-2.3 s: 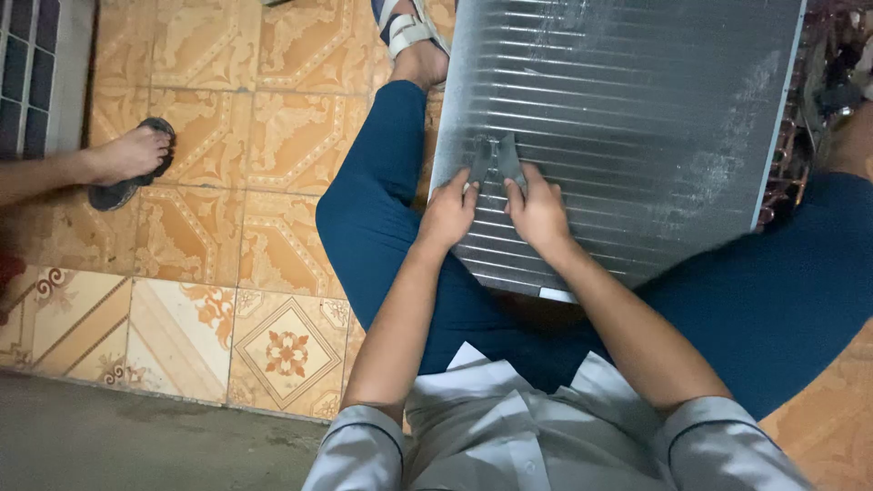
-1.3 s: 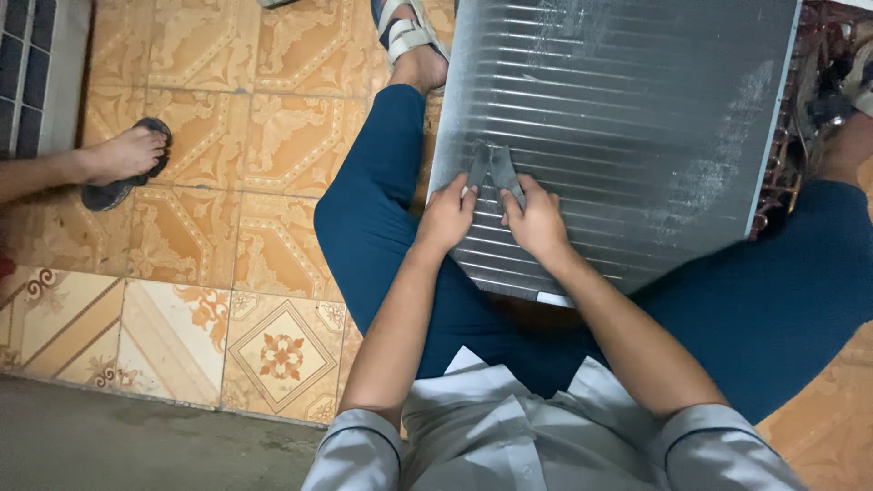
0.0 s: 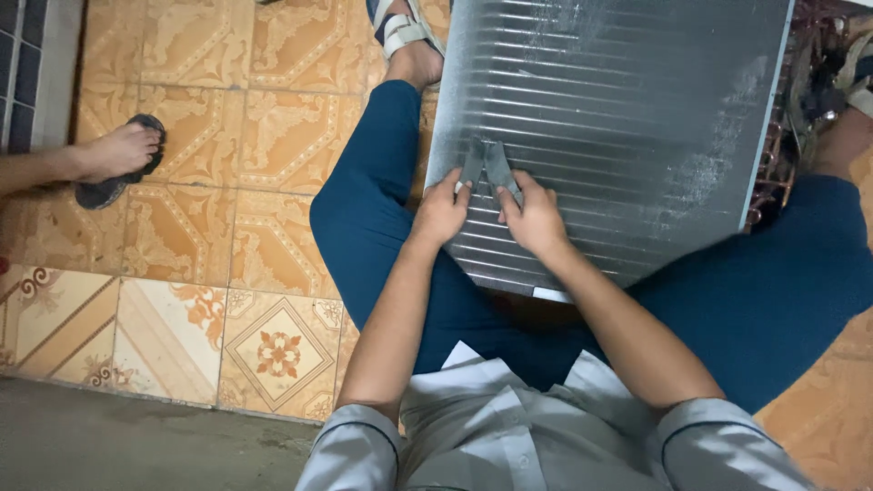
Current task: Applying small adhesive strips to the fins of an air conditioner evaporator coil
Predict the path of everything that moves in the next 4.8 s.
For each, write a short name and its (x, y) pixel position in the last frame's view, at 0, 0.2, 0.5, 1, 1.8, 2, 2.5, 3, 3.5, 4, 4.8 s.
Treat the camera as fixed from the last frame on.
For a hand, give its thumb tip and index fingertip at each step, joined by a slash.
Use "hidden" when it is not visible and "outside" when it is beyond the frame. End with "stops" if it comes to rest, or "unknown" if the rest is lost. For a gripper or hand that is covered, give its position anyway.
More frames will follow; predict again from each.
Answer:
wide grey metal strip: (499, 169) (502, 169) (502, 172) (502, 171) (497, 171) (496, 171) (493, 169) (529, 151) (517, 158) (502, 165) (502, 162)
right hand: (501, 195)/(502, 183) (504, 193)/(507, 182) (505, 195)/(509, 183) (505, 194)/(508, 184) (492, 197)/(500, 174) (494, 196)/(500, 174) (492, 197)/(492, 168) (522, 169)/(529, 143) (517, 176)/(516, 160) (505, 185)/(504, 170) (504, 182)/(504, 165)

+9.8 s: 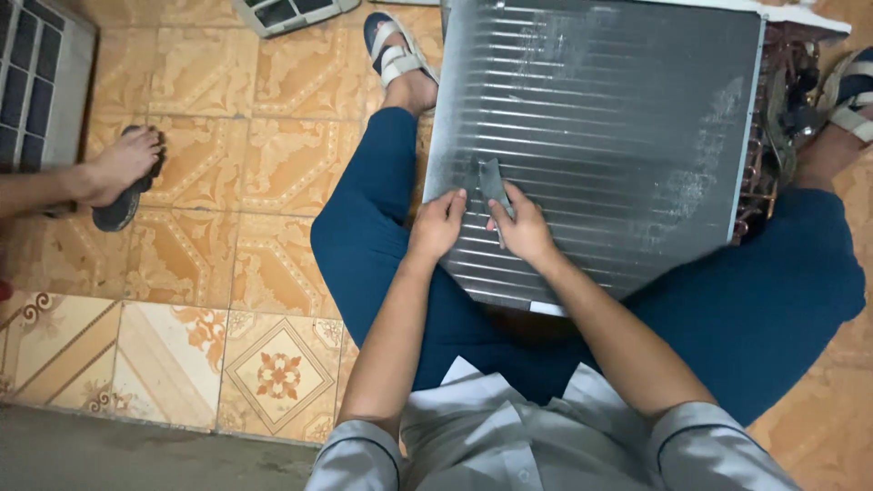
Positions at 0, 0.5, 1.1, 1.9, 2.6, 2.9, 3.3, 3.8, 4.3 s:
narrow grey metal strip with white band: (464, 187) (466, 183) (462, 182) (448, 171) (458, 178) (459, 178) (453, 184) (432, 194) (434, 223)
wide grey metal strip: (492, 187) (493, 189) (500, 188) (663, 189) (614, 195) (623, 185) (609, 165) (624, 194) (620, 220)
left hand: (462, 195)/(466, 204) (463, 194)/(468, 203) (459, 193)/(462, 198) (455, 193)/(439, 183) (469, 201)/(449, 182) (470, 200)/(447, 185) (470, 206)/(445, 190) (439, 218)/(430, 193) (440, 244)/(441, 233)
right hand: (495, 206)/(494, 186) (491, 207)/(493, 187) (502, 198)/(500, 182) (607, 186)/(624, 173) (581, 193)/(597, 173) (577, 188)/(594, 154) (589, 187)/(612, 166) (613, 221)/(617, 216) (626, 248)/(628, 239)

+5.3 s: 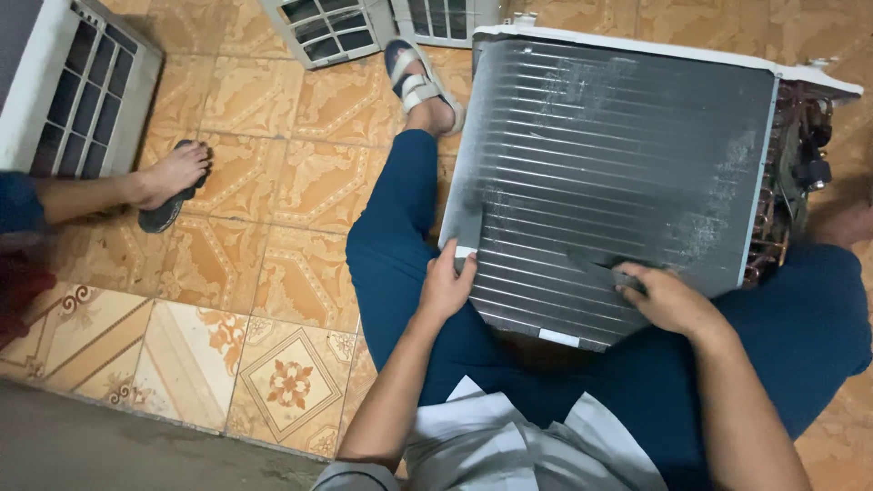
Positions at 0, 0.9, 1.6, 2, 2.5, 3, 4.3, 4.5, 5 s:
narrow grey metal strip with white band: (468, 232) (488, 248) (492, 260) (502, 280) (484, 265) (404, 235) (504, 194) (492, 198) (477, 199)
wide grey metal strip: (603, 269) (602, 273) (608, 269) (613, 274) (613, 267) (611, 280) (572, 212) (558, 212) (550, 212)
left hand: (472, 259)/(465, 245) (491, 270)/(484, 259) (490, 288)/(487, 267) (501, 304)/(501, 284) (483, 295)/(470, 272) (420, 272)/(415, 250) (481, 214)/(490, 193) (471, 216)/(478, 204) (466, 213)/(464, 203)
right hand: (627, 291)/(613, 276) (623, 288)/(613, 277) (633, 284)/(624, 266) (636, 288)/(629, 271) (639, 286)/(630, 268) (635, 295)/(623, 282) (596, 233)/(595, 200) (581, 241)/(583, 207) (556, 233)/(565, 206)

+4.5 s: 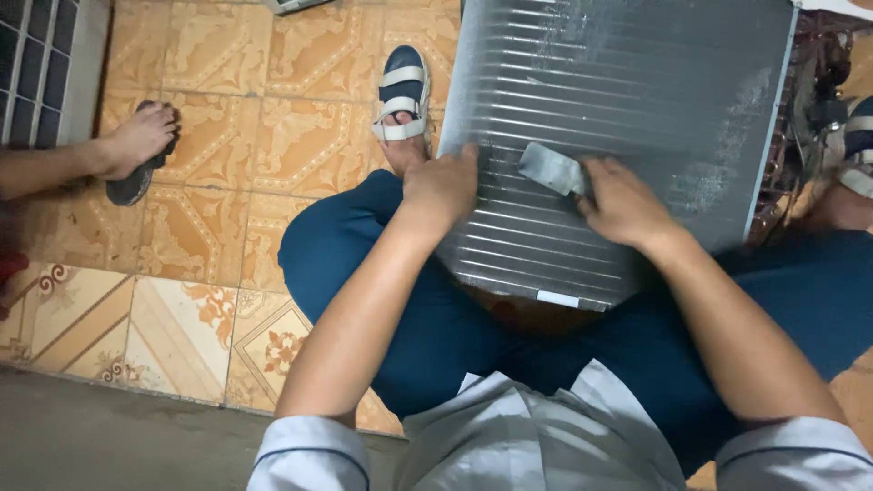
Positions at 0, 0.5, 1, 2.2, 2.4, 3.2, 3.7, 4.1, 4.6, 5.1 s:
wide grey metal strip: (554, 170) (546, 172) (516, 167) (514, 167) (512, 168) (538, 145) (521, 157) stops
right hand: (579, 202)/(581, 164) (552, 193)/(561, 164) (532, 195)/(538, 164) (521, 198)/(532, 165) (521, 195)/(530, 163) (544, 175)/(556, 141) (533, 184)/(541, 154) stops

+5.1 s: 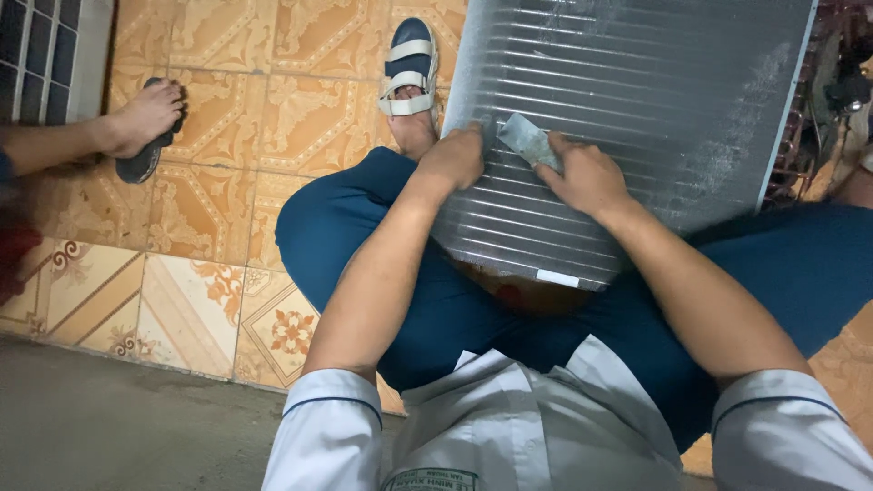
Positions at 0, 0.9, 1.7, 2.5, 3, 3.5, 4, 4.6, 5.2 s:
narrow grey metal strip with white band: (487, 136) (489, 133) (488, 133) (488, 133) (489, 135) (492, 137) (486, 118) (488, 132) (490, 133)
wide grey metal strip: (528, 142) (524, 141) (523, 143) (517, 143) (522, 145) (518, 148) (532, 125) (523, 141) (524, 144)
left hand: (474, 154)/(473, 140) (474, 153)/(475, 136) (473, 147)/(475, 140) (474, 150)/(476, 140) (478, 155)/(478, 135) (476, 155)/(483, 134) (470, 144)/(475, 119) (474, 153)/(477, 135) (476, 153)/(478, 137)
right hand: (542, 169)/(554, 141) (529, 170)/(546, 141) (527, 171)/(546, 148) (520, 174)/(540, 145) (531, 161)/(531, 137) (524, 163)/(526, 138) (540, 142)/(541, 112) (534, 156)/(531, 135) (532, 157)/(531, 137)

